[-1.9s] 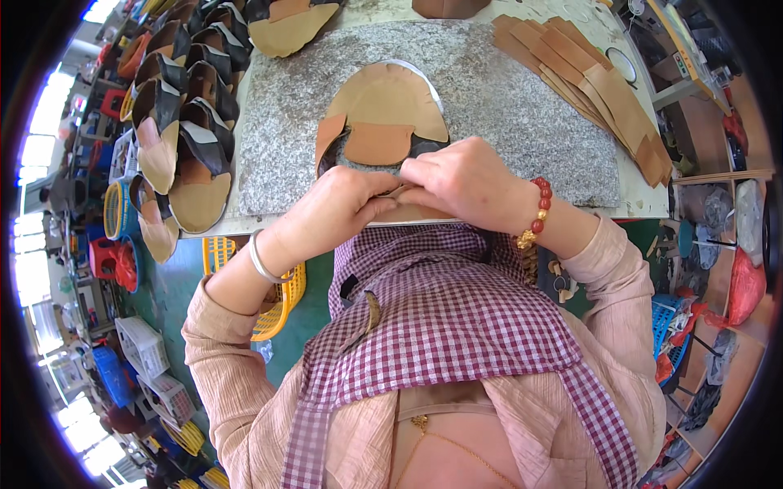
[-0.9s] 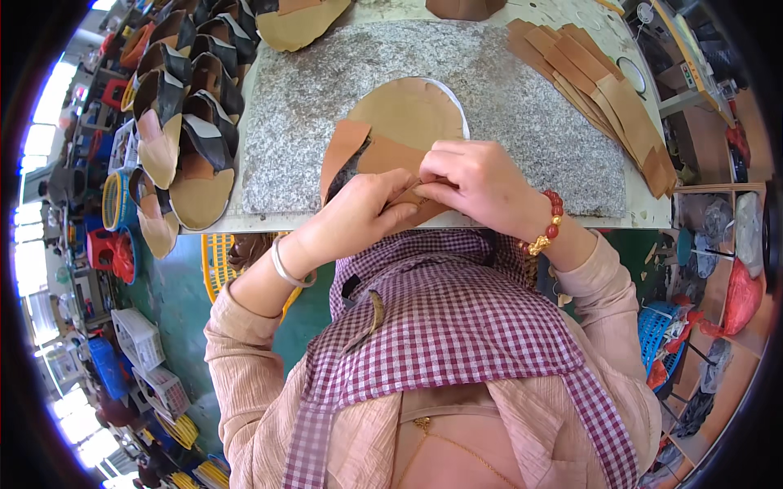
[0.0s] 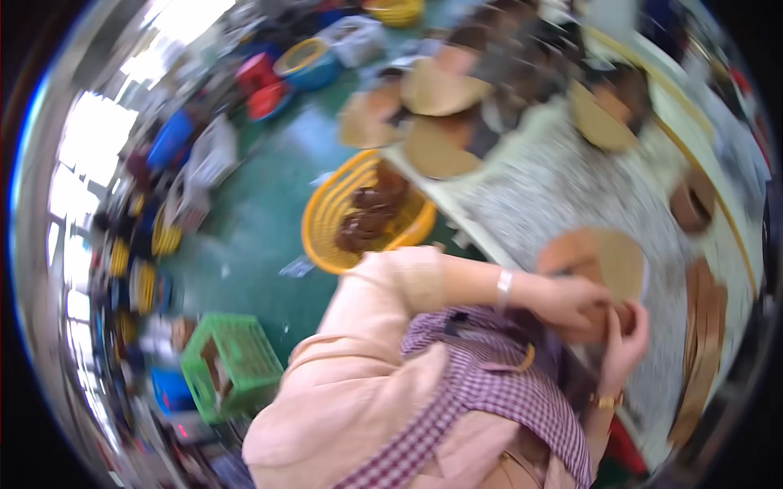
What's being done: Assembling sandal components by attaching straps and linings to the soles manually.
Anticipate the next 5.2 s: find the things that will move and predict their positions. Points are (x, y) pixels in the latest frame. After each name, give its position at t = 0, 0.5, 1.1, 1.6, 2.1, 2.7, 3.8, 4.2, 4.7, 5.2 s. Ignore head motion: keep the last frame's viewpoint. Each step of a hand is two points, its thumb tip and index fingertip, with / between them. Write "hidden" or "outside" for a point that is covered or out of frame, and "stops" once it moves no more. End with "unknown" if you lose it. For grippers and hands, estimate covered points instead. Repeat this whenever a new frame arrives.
brown leather shoe upper with tan lining: (596, 269) (626, 263) (624, 273) (656, 219) (644, 216) (569, 206) (577, 224) (584, 231) (613, 239) (665, 269)
left hand: (581, 325)/(610, 307) (581, 327)/(588, 318) (628, 247)/(609, 243) (610, 181)/(616, 190) (646, 264)/(641, 237) (634, 253)/(635, 245) (602, 292)/(601, 288) (606, 269)/(606, 280) (630, 258)/(635, 249) (627, 204)/(631, 183)
right hand: (611, 316)/(625, 301) (656, 293)/(653, 279) (698, 259)/(692, 239) (686, 197)/(679, 187) (677, 197)/(668, 185) (651, 244)/(655, 224) (617, 290)/(620, 283) (612, 292)/(611, 283) (640, 266)/(646, 251) (678, 236)/(690, 215)

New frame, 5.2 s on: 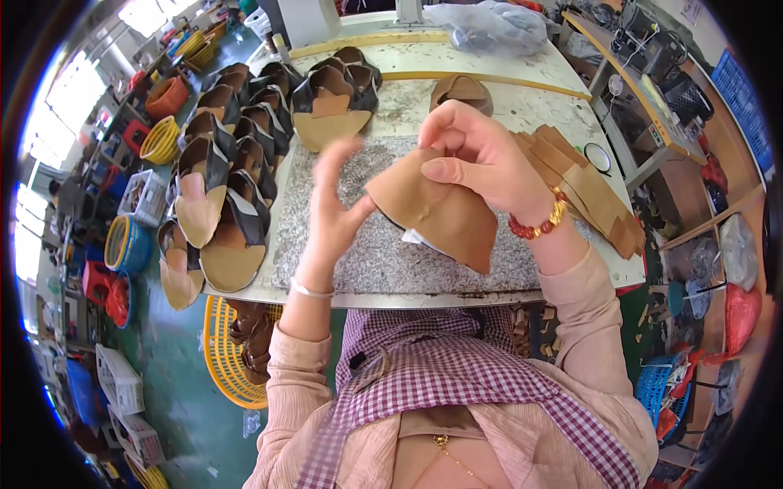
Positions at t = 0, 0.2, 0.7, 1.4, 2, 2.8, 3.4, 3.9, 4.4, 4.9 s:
brown leather shoe upper with tan lining: (434, 208) (413, 228) (433, 245) (452, 106) (458, 89) (457, 115) stops
brown leather shoe upper with tan and black inside: (330, 112) (330, 112) (330, 112) (330, 112) (338, 104) (361, 204) (424, 201) (428, 203) (428, 203) (421, 203)
tan leather lining strip: hidden hidden hidden hidden hidden hidden (580, 188) (597, 197) (461, 320) (420, 271)
left hand: (377, 183)/(368, 165) (374, 188)/(367, 181) (375, 176)/(376, 180) (418, 100)/(418, 82) (359, 89)/(336, 75) (350, 257)/(359, 240) (424, 262)/(414, 248) (493, 277)/(486, 196) (442, 337)/(447, 330) (395, 260)/(391, 260)
right hand: (426, 171)/(425, 142) (444, 147)/(447, 130) (457, 177)/(448, 174) (496, 124)/(484, 113) (453, 130)/(450, 105) (404, 236)/(383, 214) (561, 169)/(564, 156) (598, 191)/(583, 167) (454, 327)/(446, 285) (437, 259)/(446, 256)

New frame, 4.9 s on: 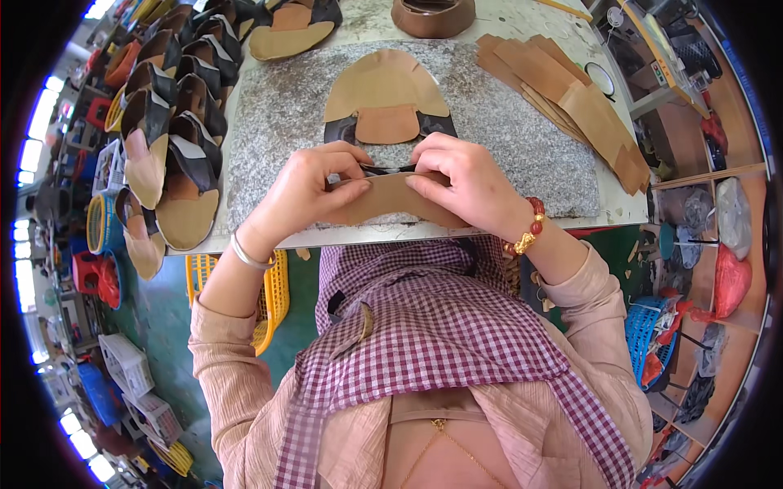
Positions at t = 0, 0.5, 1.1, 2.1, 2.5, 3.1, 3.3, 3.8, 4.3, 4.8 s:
brown leather shoe upper with tan and black inside: (387, 112) (383, 111) (374, 113) (375, 135) (378, 140) (389, 144) (389, 134) (371, 130) (368, 136) (367, 138)
tan leather lining strip: (391, 198) (383, 192) (381, 187) (384, 206) (388, 209) (400, 214) (397, 202) (377, 186) (400, 209) (403, 224)
left hand: (359, 186)/(354, 187) (354, 181)/(348, 182) (352, 174)/(346, 177) (356, 190)/(354, 190) (369, 193)/(368, 193) (380, 197)/(383, 191) (377, 180)/(392, 161) (349, 134)/(362, 128) (300, 117)/(279, 95) (389, 220)/(387, 204)
right hand: (413, 182)/(424, 178) (413, 178)/(430, 177) (406, 181)/(412, 173) (406, 200)/(416, 198) (414, 202)/(427, 201) (416, 201)/(435, 202) (422, 196)/(441, 196) (378, 180)/(400, 182) (423, 135)/(437, 132) (408, 223)/(427, 213)

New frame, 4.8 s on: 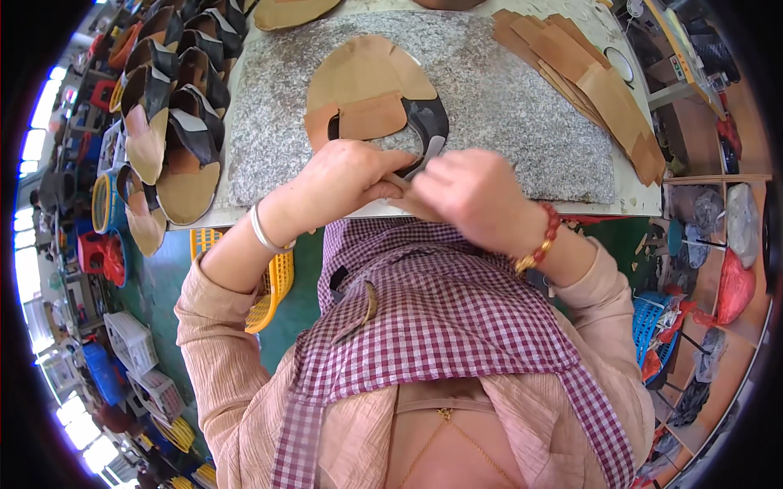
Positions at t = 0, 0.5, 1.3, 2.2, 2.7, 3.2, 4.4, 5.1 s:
brown leather shoe upper with tan and black inside: (373, 108) (368, 114) (368, 118) (363, 131) (364, 133) (360, 140) (364, 142) (371, 117)
tan leather lining strip: (410, 199) (404, 193) (387, 196) (391, 195) (392, 210) (404, 194) (394, 211) (404, 169)
left hand: (395, 195)/(393, 177) (379, 194)/(375, 182) (363, 196)/(371, 186) (367, 212)/(388, 182) (387, 210)/(398, 164) (384, 212)/(399, 197) (388, 206)/(396, 194) (398, 195)/(398, 182)
right hand: (414, 199)/(435, 188) (399, 174)/(411, 167) (401, 181)/(413, 174) (416, 176)/(421, 168) (420, 207)/(428, 199) (425, 184)/(426, 177) (407, 178)/(407, 169) (418, 108)/(421, 103)

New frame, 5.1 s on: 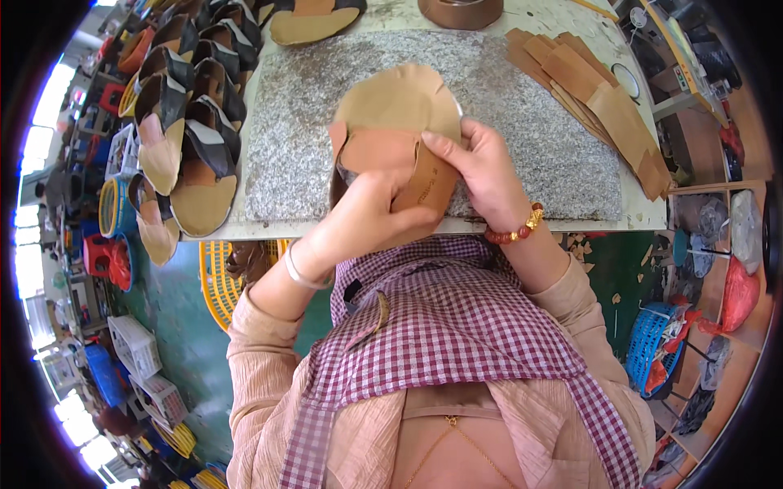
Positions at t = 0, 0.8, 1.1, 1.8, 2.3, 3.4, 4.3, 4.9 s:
brown leather shoe upper with tan and black inside: (394, 137) (405, 97) (419, 68) (405, 71) (393, 92) (408, 116) (426, 182) outside
tan leather lining strip: (426, 189) (404, 116) (427, 68) (446, 65) (455, 78) (428, 107) (434, 96) hidden
left hand: (419, 214)/(418, 201) (394, 86)/(396, 72) outside (439, 91)/(434, 77) (467, 123)/(469, 123) (437, 126)/(435, 111) (412, 121)/(388, 132) (390, 87)/(458, 148)
right hand: (438, 128)/(440, 123) (484, 28)/(482, 24) (421, 26)/(427, 37) (464, 29)/(476, 28) (477, 118)/(478, 105) (442, 122)/(443, 111) (441, 112)/(449, 87) outside

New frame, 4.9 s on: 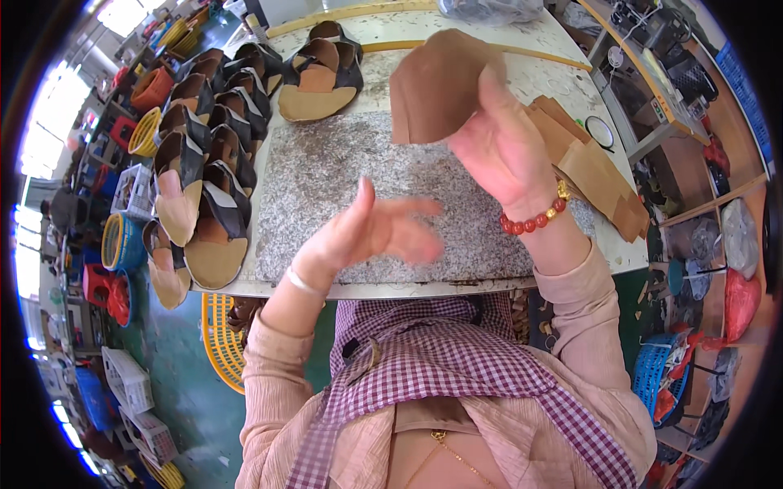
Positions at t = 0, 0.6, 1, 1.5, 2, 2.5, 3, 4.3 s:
brown leather shoe upper with tan and black inside: (440, 86) (439, 69) (435, 63) (421, 24) (453, 81) stops
shoe upper with tan and black inside: (318, 83) (318, 83) (315, 79) (293, 34) (317, 198) (332, 115) (404, 165) (400, 174)
tan leather lining strip: hidden hidden hidden hidden hidden hidden (597, 181) (447, 295)
left hand: (376, 175)/(434, 223) (372, 44)/(363, 43) (330, 64)/(322, 68) (265, 81)/(275, 58) (292, 243)/(314, 210) (261, 218)/(265, 201) (352, 252)/(347, 263) (434, 303)/(424, 301)
right hand: (495, 76)/(444, 60) (446, 81)/(456, 51) (432, 95)/(433, 79) (432, 32)/(442, 29) (372, 119)/(363, 91) (378, 66)/(354, 50) (440, 208)/(431, 186) (499, 229)/(505, 183)

